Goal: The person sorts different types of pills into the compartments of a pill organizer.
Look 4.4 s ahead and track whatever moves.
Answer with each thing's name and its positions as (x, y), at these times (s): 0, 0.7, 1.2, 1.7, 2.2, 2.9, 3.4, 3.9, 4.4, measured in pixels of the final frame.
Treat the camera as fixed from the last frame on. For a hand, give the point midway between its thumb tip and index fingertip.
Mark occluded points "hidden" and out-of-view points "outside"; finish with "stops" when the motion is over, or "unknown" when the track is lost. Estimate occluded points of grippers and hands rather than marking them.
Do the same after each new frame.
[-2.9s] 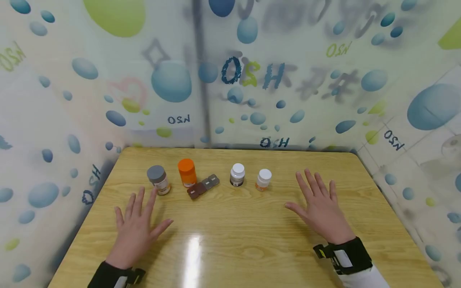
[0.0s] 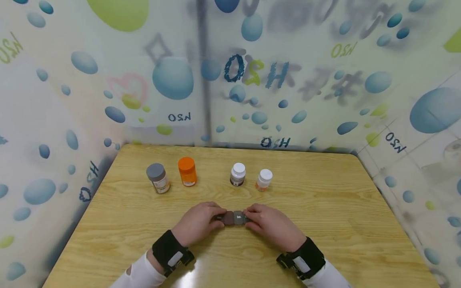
four-compartment pill organizer: (233, 218) (234, 217) (235, 215) (235, 214) (235, 215) (234, 210) (234, 207) stops
small white pill bottle with orange label: (264, 181) (264, 181) (264, 181) (264, 181) (264, 181) (269, 186) (251, 213) (238, 232) (235, 234)
small white bottle cap: (266, 174) (266, 174) (266, 174) (266, 174) (266, 174) (271, 181) (253, 208) (240, 228) (237, 230)
right hand: (250, 221) (250, 220) (254, 205) (253, 200) (259, 191) (274, 182) (255, 211) (240, 231) (236, 232)

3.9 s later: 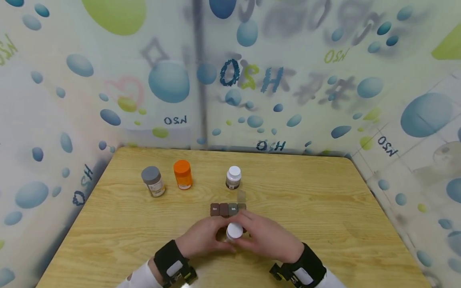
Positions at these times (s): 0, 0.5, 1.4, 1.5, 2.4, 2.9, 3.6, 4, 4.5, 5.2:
small white pill bottle with orange label: (233, 234) (231, 236) (232, 235) (232, 235) (231, 236) (233, 234) (233, 235) (232, 235) (232, 237) (256, 207)
small white bottle cap: (235, 230) (232, 233) (233, 230) (234, 231) (232, 233) (270, 207) (275, 211) (279, 213) (279, 213) hidden
left hand: (243, 237) (242, 237) (241, 239) (241, 239) (241, 237) (240, 240) (240, 240) (238, 239) (224, 209) (224, 210)
right hand: (235, 234) (231, 235) (234, 231) (233, 232) (233, 231) (272, 206) (270, 213) (245, 231) (236, 236) (261, 206)

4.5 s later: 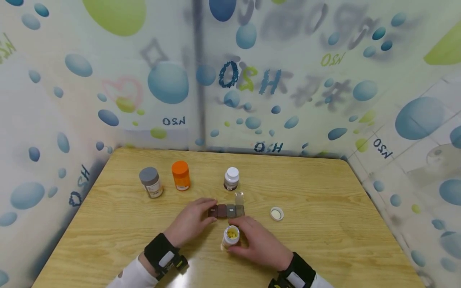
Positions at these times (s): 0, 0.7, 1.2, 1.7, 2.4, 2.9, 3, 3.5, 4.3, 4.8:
small white pill bottle with orange label: (230, 238) (254, 208) (251, 210) (249, 210) (247, 211) (247, 210) (247, 210) (246, 210) (252, 212) (250, 212)
right hand: (235, 237) (259, 207) (255, 211) (254, 211) (256, 211) stops

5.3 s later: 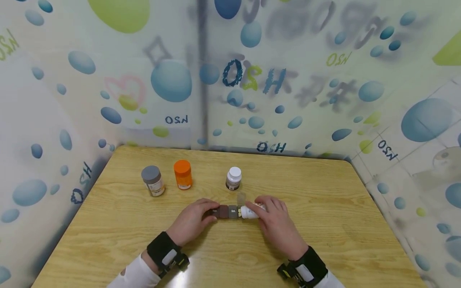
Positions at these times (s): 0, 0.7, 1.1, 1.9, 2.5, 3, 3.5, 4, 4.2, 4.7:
small white pill bottle with orange label: (251, 212) (248, 211) (249, 210) (255, 214) (251, 225) (238, 234) stops
small white bottle cap: hidden hidden hidden hidden (280, 214) (280, 214) (279, 214) (254, 220) (245, 224) (237, 230)
right hand: (257, 212) (257, 211) (257, 210) (262, 215) (252, 227) (251, 230) (279, 215) (256, 220) (247, 225) (239, 231)

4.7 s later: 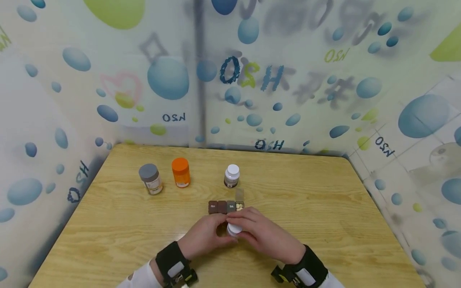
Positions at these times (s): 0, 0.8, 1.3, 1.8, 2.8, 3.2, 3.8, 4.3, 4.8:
small white pill bottle with orange label: (233, 231) (233, 230) (234, 230) (234, 230) (275, 186) (282, 182) stops
small white bottle cap: (235, 228) (235, 227) (236, 227) (236, 227) (279, 181) (285, 175) stops
left hand: (243, 231) (243, 230) (244, 230) (244, 230) (230, 210) (223, 204) stops
right hand: (237, 228) (240, 227) (239, 228) (238, 227) (281, 183) (289, 175) (256, 192) (248, 202) (245, 208)

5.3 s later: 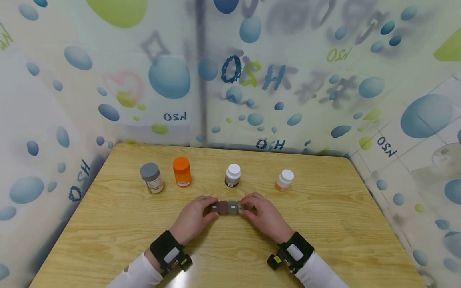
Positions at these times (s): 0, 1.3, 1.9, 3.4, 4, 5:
dark pill bottle with white cap: (233, 176) (233, 176) (233, 176) (232, 175) (243, 176) (234, 234)
right hand: (245, 208) (238, 205) (241, 193) (238, 178) (248, 178) (240, 235)

